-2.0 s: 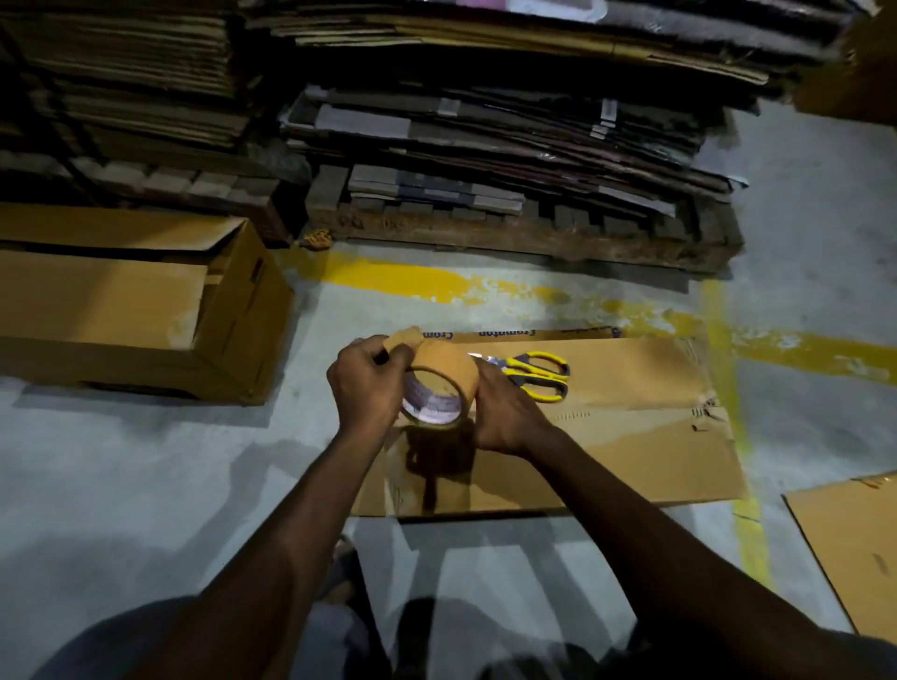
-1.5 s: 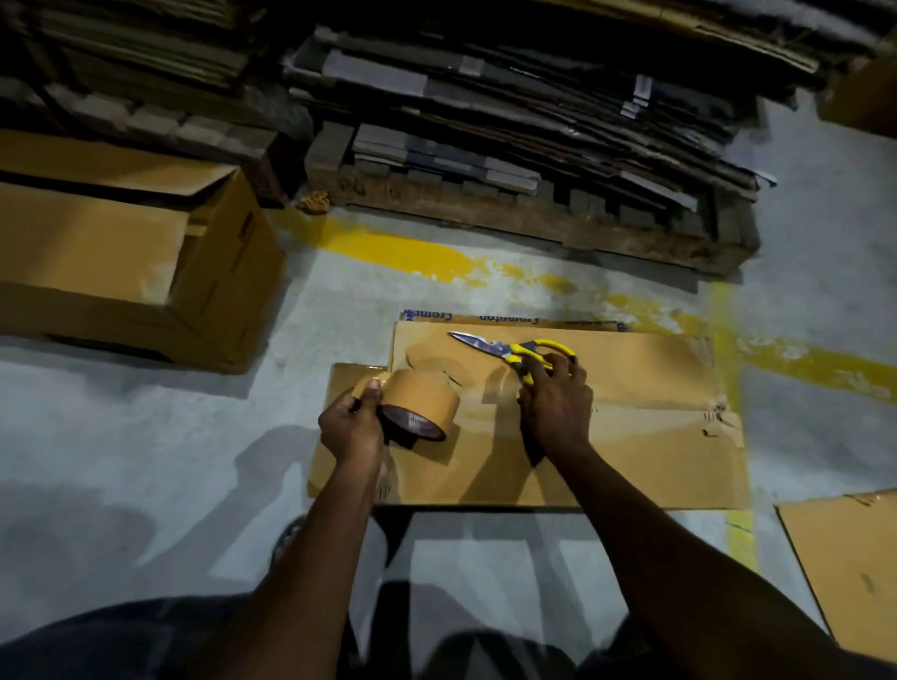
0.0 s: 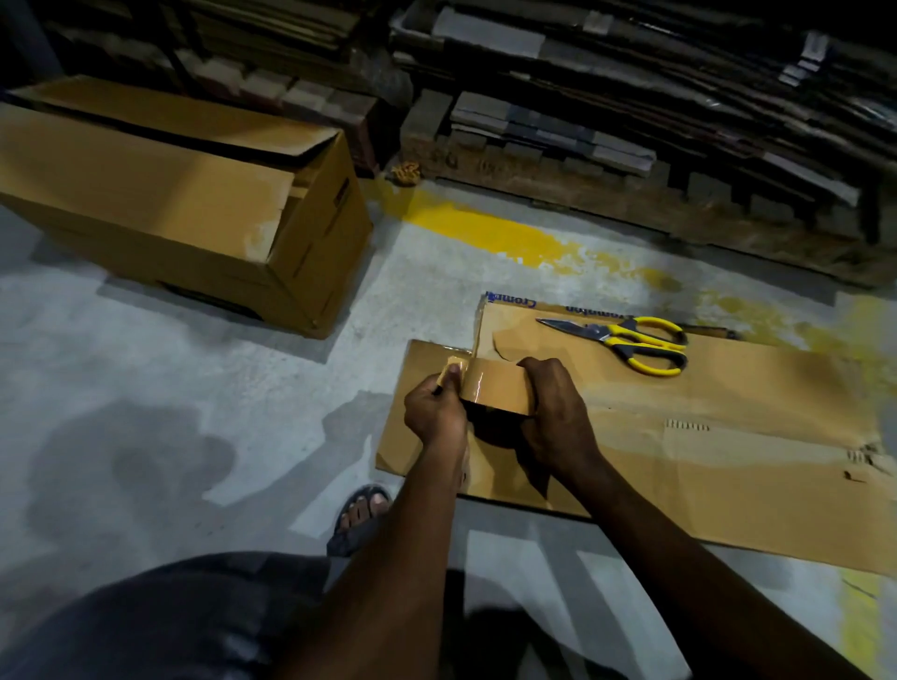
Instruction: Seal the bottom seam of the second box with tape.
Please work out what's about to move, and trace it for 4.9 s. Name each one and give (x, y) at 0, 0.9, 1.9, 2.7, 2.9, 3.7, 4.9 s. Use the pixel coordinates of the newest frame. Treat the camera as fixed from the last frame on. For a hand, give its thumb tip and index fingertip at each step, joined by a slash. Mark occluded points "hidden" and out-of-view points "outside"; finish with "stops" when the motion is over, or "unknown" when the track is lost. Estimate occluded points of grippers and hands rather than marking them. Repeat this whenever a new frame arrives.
brown packing tape roll: (500, 390) (580, 387) (583, 393) (583, 394) (581, 394) (581, 396) (735, 423)
left hand: (446, 366)/(452, 375) (454, 362)/(457, 375) (450, 386)/(461, 393) (448, 411)/(437, 419) (452, 398)/(443, 377) (540, 432)/(525, 370) (645, 445)/(614, 384)
right hand: (525, 417)/(522, 363) (594, 402)/(596, 358) (567, 399)/(586, 353) (568, 403)/(587, 358) (566, 401)/(584, 356) (594, 407)/(594, 346) (765, 444)/(781, 398)

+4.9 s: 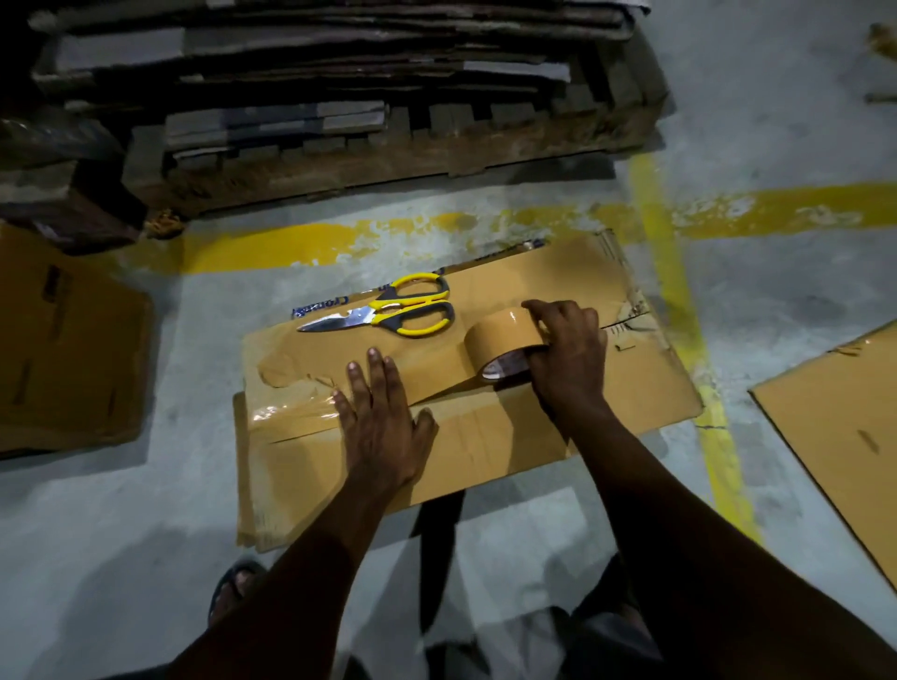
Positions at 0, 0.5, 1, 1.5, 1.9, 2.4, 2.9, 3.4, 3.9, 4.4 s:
brown packing tape roll: (505, 345) (528, 337) (514, 342) (513, 357) (556, 344) (596, 329) (612, 323) (633, 328) (632, 336) (634, 336)
left hand: (427, 410)/(384, 361) (483, 398)/(438, 346) (476, 399)/(436, 347) (455, 409)/(415, 359) (478, 400)/(436, 350) (509, 390)/(466, 339) (554, 389)/(513, 332) (575, 386)/(537, 327) (606, 387)/(581, 327) (374, 431)/(354, 381)
right hand: (537, 352)/(531, 303) (568, 340)/(575, 298) (545, 340)/(587, 309) (545, 369)/(554, 326) (594, 352)/(592, 315) (629, 342)/(625, 320) (633, 347)/(626, 322) (660, 332)/(645, 332) (670, 350)/(677, 320) (579, 351)/(614, 305)

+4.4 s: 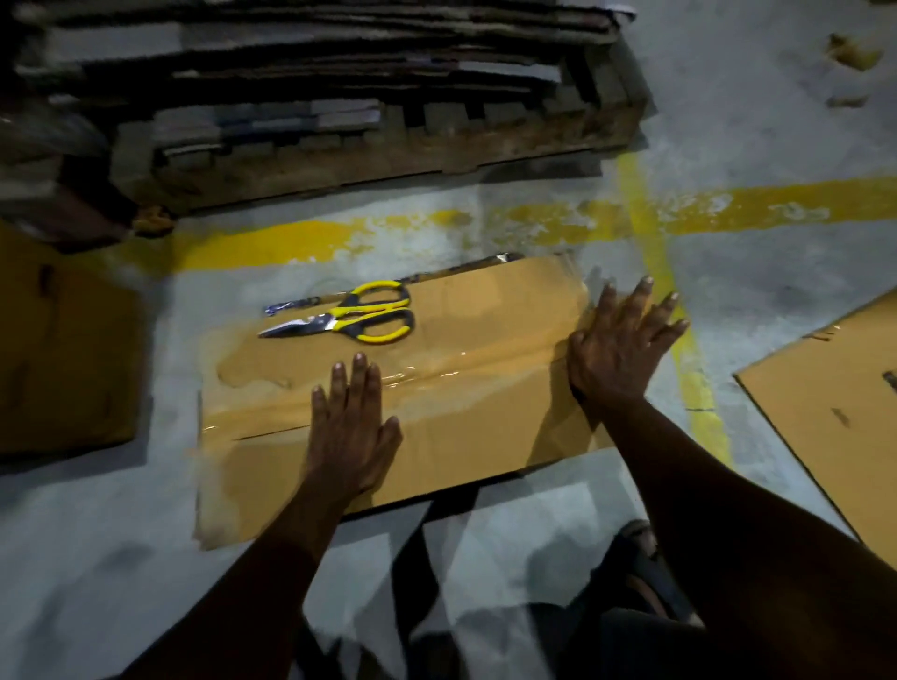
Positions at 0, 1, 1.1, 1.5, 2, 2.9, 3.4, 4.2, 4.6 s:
brown packing tape roll: (635, 323) (640, 323) (640, 323) (640, 323) (637, 320) (674, 323) stops
yellow-handled scissors: (346, 318) (479, 342) (500, 330) (740, 296) (696, 311) (739, 307) (743, 298) (731, 309) (745, 402)
left hand: (392, 418)/(369, 372) (458, 404)/(442, 362) (492, 391)/(478, 351) (593, 325)/(596, 291) (591, 323)/(595, 301) (654, 291)/(663, 293) (666, 267)/(658, 293) (649, 264)/(658, 283) (647, 265)/(656, 269)
right hand: (586, 339)/(618, 294) (487, 356)/(516, 339) (521, 340)/(543, 335) (696, 317)/(712, 329) (657, 328)/(675, 327) (701, 330)/(720, 329) (706, 321)/(726, 324) (689, 331)/(714, 334) (763, 432)/(712, 417)

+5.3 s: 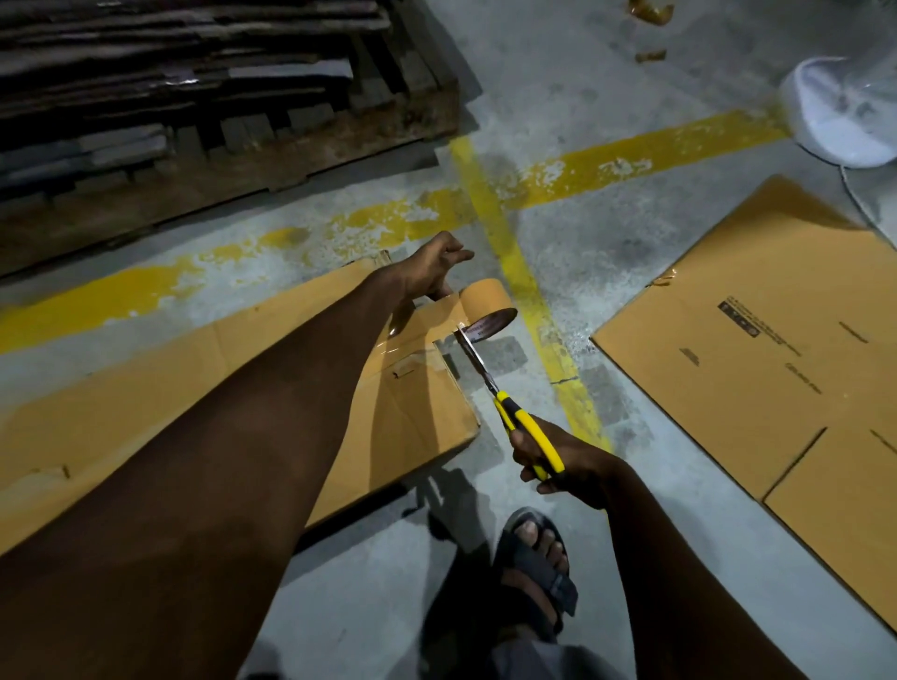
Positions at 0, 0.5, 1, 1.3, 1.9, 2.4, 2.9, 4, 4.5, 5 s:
brown packing tape roll: (486, 310) (485, 311) (484, 314) (490, 308) (484, 297) (461, 224) (129, 284) outside outside outside
yellow-handled scissors: (507, 407) (487, 379) (486, 378) (480, 380) (476, 385) (531, 367) (320, 383) (399, 325) stops
long Crompton cardboard box: (224, 449) (224, 449) (224, 449) (224, 449) (224, 449) (224, 449) (224, 449) (224, 449) (259, 428) (288, 410)
left hand: (447, 259)/(463, 257) (456, 263)/(464, 256) (454, 265)/(461, 257) (449, 261)/(458, 249) (456, 263)/(462, 251) (445, 204)/(458, 201) (184, 297)/(224, 268) (93, 390)/(103, 362) unknown
right hand: (506, 432)/(503, 420) (479, 391)/(489, 409) (477, 398)/(492, 411) (473, 390)/(469, 401) (472, 405)/(470, 415) (524, 351)/(517, 407) (314, 410)/(346, 407) (362, 366)/(400, 331) unknown

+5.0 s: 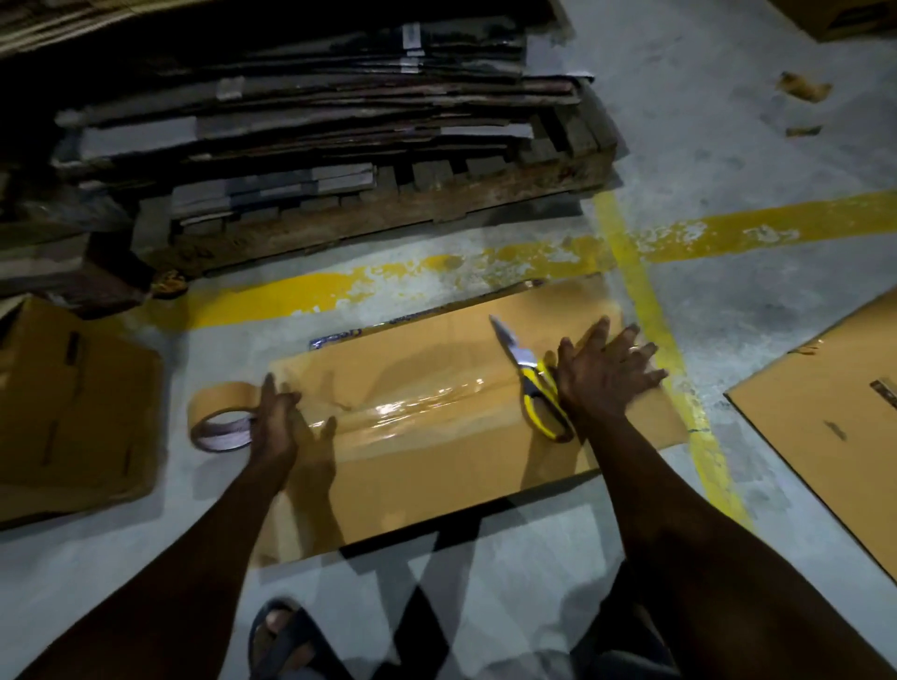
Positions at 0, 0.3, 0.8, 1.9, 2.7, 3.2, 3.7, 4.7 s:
brown packing tape roll: (226, 416) (312, 363) (355, 328) (340, 355) (358, 386) (357, 400) (359, 427) (340, 405)
long Crompton cardboard box: (462, 409) (522, 388) (517, 372) stops
left hand: (319, 374)/(306, 375) (387, 353)/(370, 334) (307, 343)/(301, 295) (314, 315)/(319, 317) (351, 314)/(360, 318) (365, 324)/(365, 322) (353, 317)/(351, 309) (340, 413)/(332, 411)
right hand: (558, 352)/(599, 336) (538, 375)/(567, 342) (360, 315)/(350, 307) (327, 387)/(348, 364) (336, 378)/(335, 371) (341, 395)/(339, 388) (351, 435)/(373, 447) (407, 482)/(398, 430)

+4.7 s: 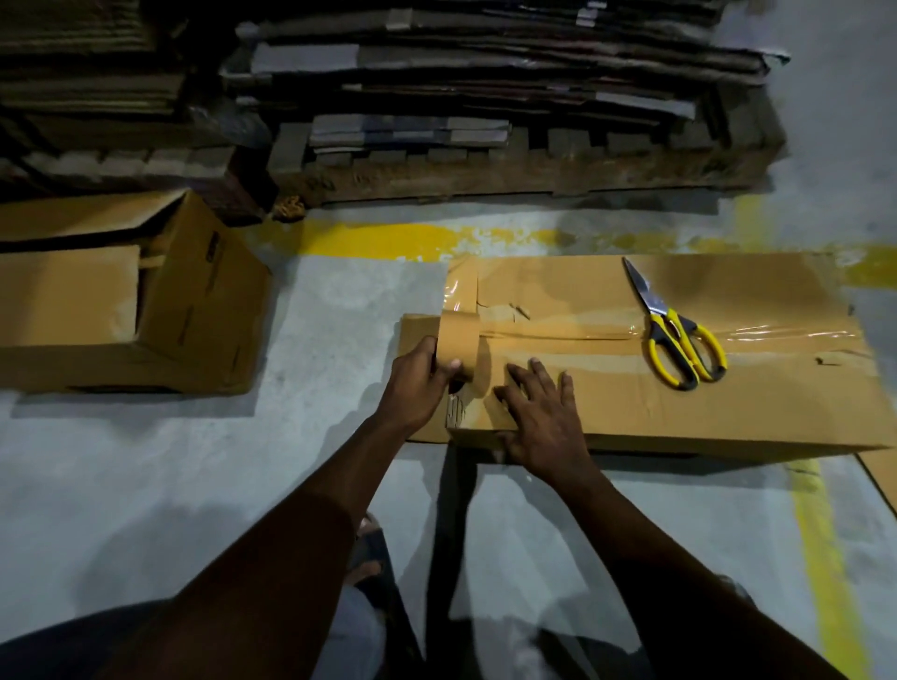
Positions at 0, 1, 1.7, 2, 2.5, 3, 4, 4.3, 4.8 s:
brown packing tape roll: (458, 349) (432, 417) (441, 470) (445, 470) (443, 481) (443, 514) (441, 524) stops
yellow-handled scissors: (670, 328) (670, 328) (670, 328) (670, 328) (670, 328) (670, 328) (547, 439) (564, 467) (510, 473)
left hand: (459, 356)/(447, 353) (443, 435)/(433, 421) (445, 454)/(445, 462) (451, 454)/(450, 463) (446, 460)/(444, 475) (457, 474)/(438, 467) (455, 475)/(458, 470) stops
right hand: (498, 440)/(499, 389) (496, 434)/(497, 385) (502, 436)/(500, 386) (502, 435)/(500, 385) (499, 447)/(454, 404) (486, 439)/(459, 399) (579, 468)/(571, 446) (581, 493)/(585, 477) (518, 493)/(541, 477)

